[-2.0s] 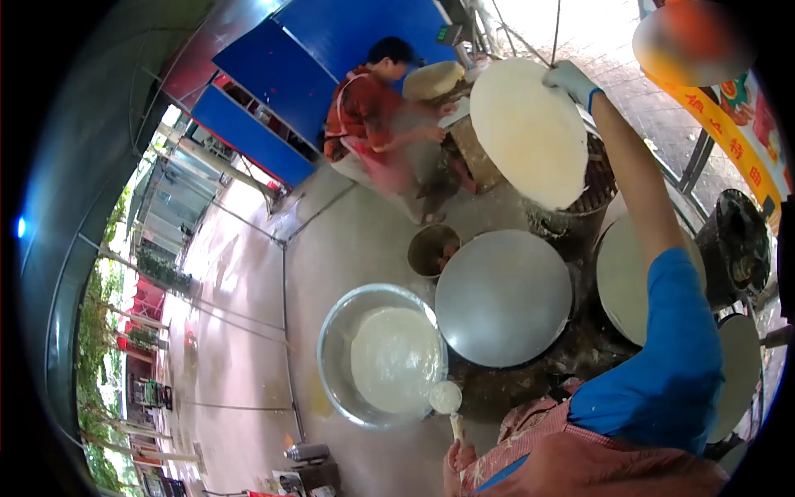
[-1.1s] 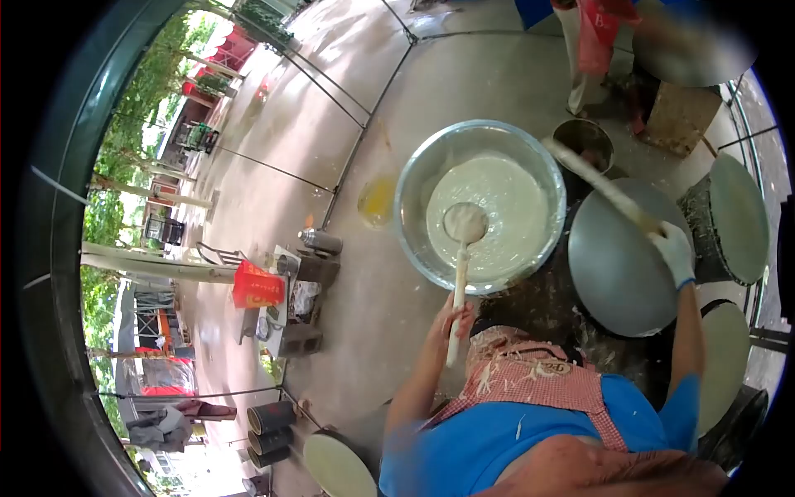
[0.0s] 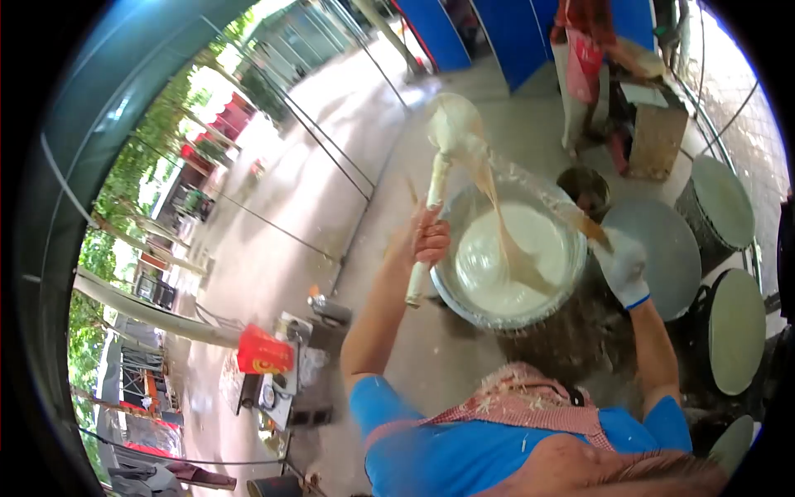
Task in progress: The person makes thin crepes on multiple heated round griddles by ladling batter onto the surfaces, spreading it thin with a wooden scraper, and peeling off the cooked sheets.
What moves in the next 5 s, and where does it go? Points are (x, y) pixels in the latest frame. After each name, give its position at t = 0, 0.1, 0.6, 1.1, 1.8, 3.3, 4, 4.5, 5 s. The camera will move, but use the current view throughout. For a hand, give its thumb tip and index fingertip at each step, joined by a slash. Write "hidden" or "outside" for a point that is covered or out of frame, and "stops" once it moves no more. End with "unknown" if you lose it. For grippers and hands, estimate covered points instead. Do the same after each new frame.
metal ladle with wooden handle: (442, 168) (400, 112) (482, 213) (617, 293) (664, 230) (576, 271) (534, 300) (525, 313) (524, 321)
long wooden scraper: (547, 196) (543, 139) (562, 264) (642, 364) (692, 284) (691, 259) (655, 267) (668, 270) (671, 265)
left hand: (434, 204)/(436, 205) (398, 174)/(401, 169) (465, 251)/(450, 260) (597, 297)/(600, 303) (641, 250)/(651, 227) (553, 311)/(559, 283) (527, 347)/(521, 324) (526, 363)/(520, 339) (527, 370)/(513, 345)
right hand: (594, 245)/(601, 232) (605, 208)/(613, 192) (595, 327)/(603, 322) (642, 431)/(646, 432) (684, 325)/(686, 322) (690, 300)/(687, 305) (686, 301)/(685, 305) (688, 290)/(687, 290) (692, 281)/(689, 282)

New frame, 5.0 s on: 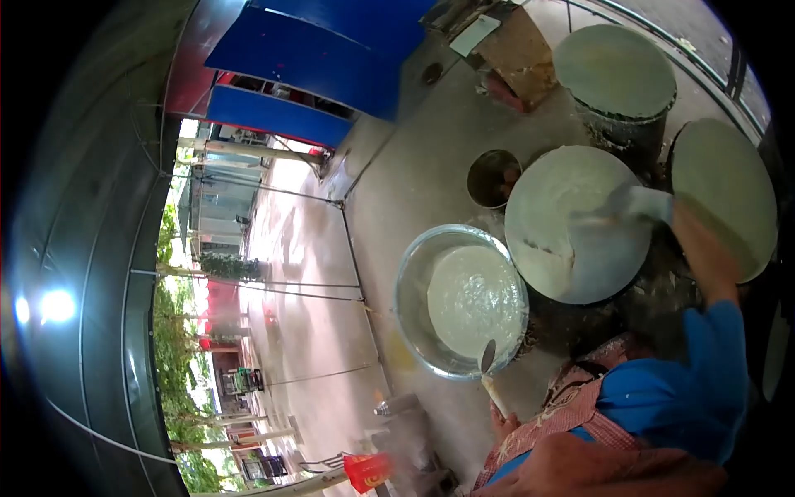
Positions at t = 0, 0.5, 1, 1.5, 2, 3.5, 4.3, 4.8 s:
metal ladle with wooden handle: (488, 376) (473, 391) (452, 423) (466, 422) (512, 387) (502, 335) (538, 366) (644, 446)
long wooden scraper: (594, 227) (672, 301) (608, 322) (593, 317) (625, 303) (610, 259) (581, 305) (689, 445)
left hand: (513, 413)/(492, 399) (487, 429)/(478, 414) (461, 461)/(465, 458) (474, 458)/(476, 463) (504, 436)/(510, 433) (503, 360)/(499, 368) (520, 388)/(533, 390) (637, 444)/(624, 459)
right hand: (629, 223)/(628, 224) (703, 348)/(701, 343) (613, 373)/(617, 363) (602, 353)/(609, 343) (639, 338)/(642, 331) (654, 305)/(657, 301) (614, 384)/(625, 377) (655, 487)/(664, 480)

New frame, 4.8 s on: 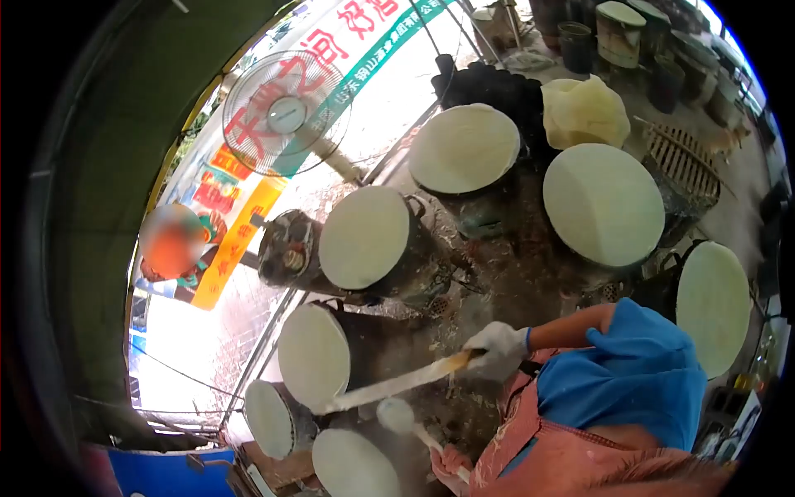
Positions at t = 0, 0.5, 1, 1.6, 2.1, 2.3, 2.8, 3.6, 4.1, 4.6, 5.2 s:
metal ladle with wooden handle: (416, 429) (422, 333) (406, 424) (413, 455) (383, 440) (382, 444) (382, 461) outside outside outside outside
long wooden scraper: (397, 384) (450, 259) (337, 403) (233, 367) (175, 355) (186, 387) (175, 362) (265, 454) outside outside outside
thin round crepe: (313, 357) (313, 357) (313, 357) (278, 351) (228, 304) (226, 337) (231, 410) (270, 418) stops
left hand: (420, 433)/(431, 441) (429, 367)/(433, 382) (428, 440)/(434, 445) (438, 470)/(440, 461) (411, 448)/(409, 437) (407, 449)/(405, 439) (398, 459)/(395, 450) (410, 492)/(401, 488) outside outside outside
right hand: (474, 362)/(469, 352) (508, 283)/(510, 275) (370, 371)/(367, 361) (253, 341)/(253, 338) (183, 314)/(184, 312) (184, 353)/(184, 352) (203, 373)/(209, 372) (274, 426)/(275, 423) outside outside outside

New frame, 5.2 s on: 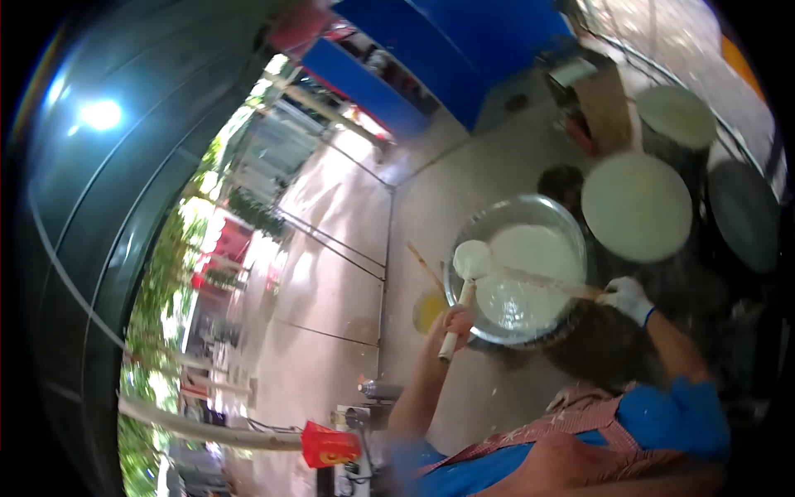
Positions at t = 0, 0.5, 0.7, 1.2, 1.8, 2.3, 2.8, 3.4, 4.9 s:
metal ladle with wooden handle: (467, 286) (634, 270) (722, 256) (750, 184) (736, 158) (707, 213) (706, 216) (691, 240) (660, 272)
long wooden scraper: (547, 283) (670, 311) (741, 326) (783, 233) (764, 185) hidden (755, 198) (770, 186) (753, 238)
left hand: (459, 300)/(451, 313) (625, 279)/(635, 281) (709, 266)/(718, 270) (741, 205)/(742, 182) (727, 186)/(727, 161) (687, 249)/(692, 227) (696, 254)/(696, 231) (692, 285)/(684, 259) (657, 323)/(650, 297)
right hand: (600, 299)/(605, 291) (694, 363)/(698, 364) (745, 394)/(746, 398) (784, 284)/(784, 282) (771, 227)/(769, 229) (778, 248)/(777, 250) (770, 241)/(768, 245) (781, 219)/(780, 226) unknown

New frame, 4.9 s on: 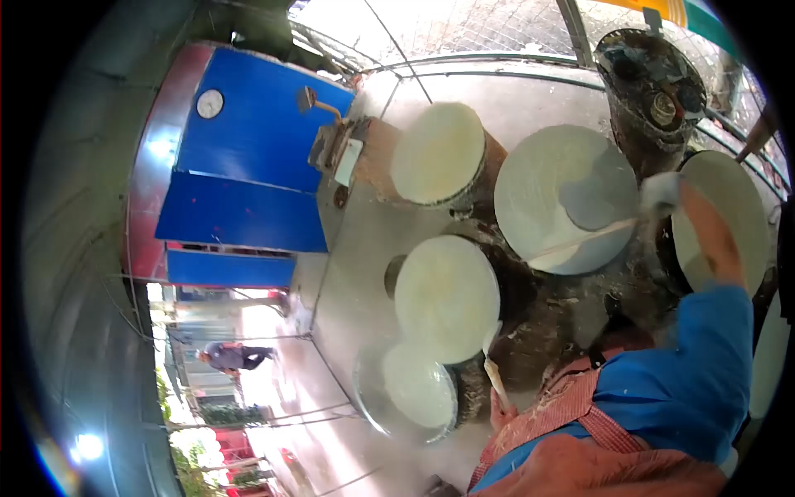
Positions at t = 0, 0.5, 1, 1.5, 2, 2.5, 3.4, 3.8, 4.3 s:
metal ladle with wooden handle: (489, 360) (473, 379) (462, 397) (492, 379) (518, 354) (493, 365) (513, 263) (508, 307) (590, 378)
long wooden scraper: (581, 241) (534, 286) (580, 281) (632, 233) (602, 140) (605, 243) (638, 214) (582, 283) (655, 387)
left hand: (509, 405)/(490, 389) (484, 423)/(471, 400) (470, 437)/(472, 440) (492, 424)/(497, 422) (512, 404)/(510, 413) (495, 403)/(493, 409) (520, 282)/(515, 298) (519, 330)/(518, 345) (564, 400)/(550, 411)
right hand: (646, 215)/(651, 216) (573, 335)/(578, 323) (600, 322)/(604, 317) (641, 275)/(644, 274) (633, 185)/(635, 188) (615, 270)/(615, 263) (652, 266)/(656, 266) (618, 338)/(624, 332) (625, 450)/(636, 445)

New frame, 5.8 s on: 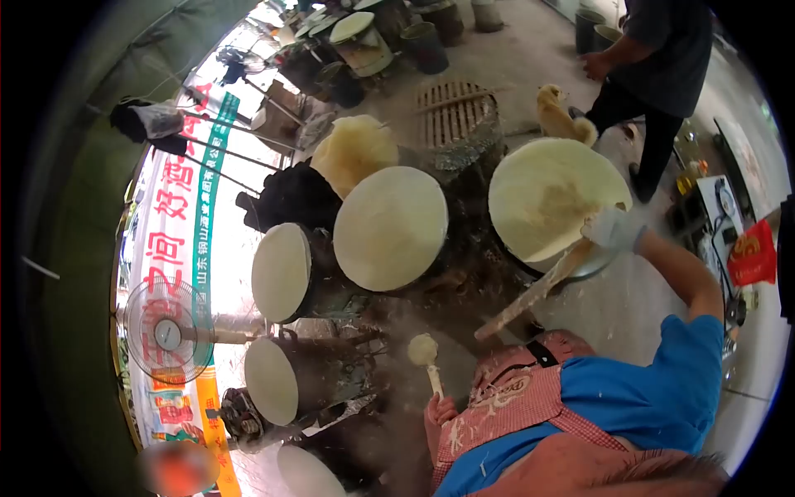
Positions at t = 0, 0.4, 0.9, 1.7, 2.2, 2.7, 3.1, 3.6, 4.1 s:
metal ladle with wooden handle: (430, 367) (393, 375) (382, 367) (398, 421) outside (572, 494) outside hidden outside
long wooden scraper: (534, 292) (408, 111) (454, 22) (381, 193) outside outside outside outside outside
thin round crepe: (556, 199) (480, 128) (401, 79) (434, 114) stops
left hand: (435, 393)/(437, 408) (404, 397)/(407, 407) (394, 378)/(398, 377) (420, 435)/(423, 428) outside (575, 487)/(580, 487) outside unknown
right hand: (596, 235)/(595, 231) (486, 71)/(486, 67) (459, 58)/(463, 63) (422, 198)/(426, 189) (433, 464)/(422, 461) outside (547, 494)/(537, 487) outside outside/(537, 496)

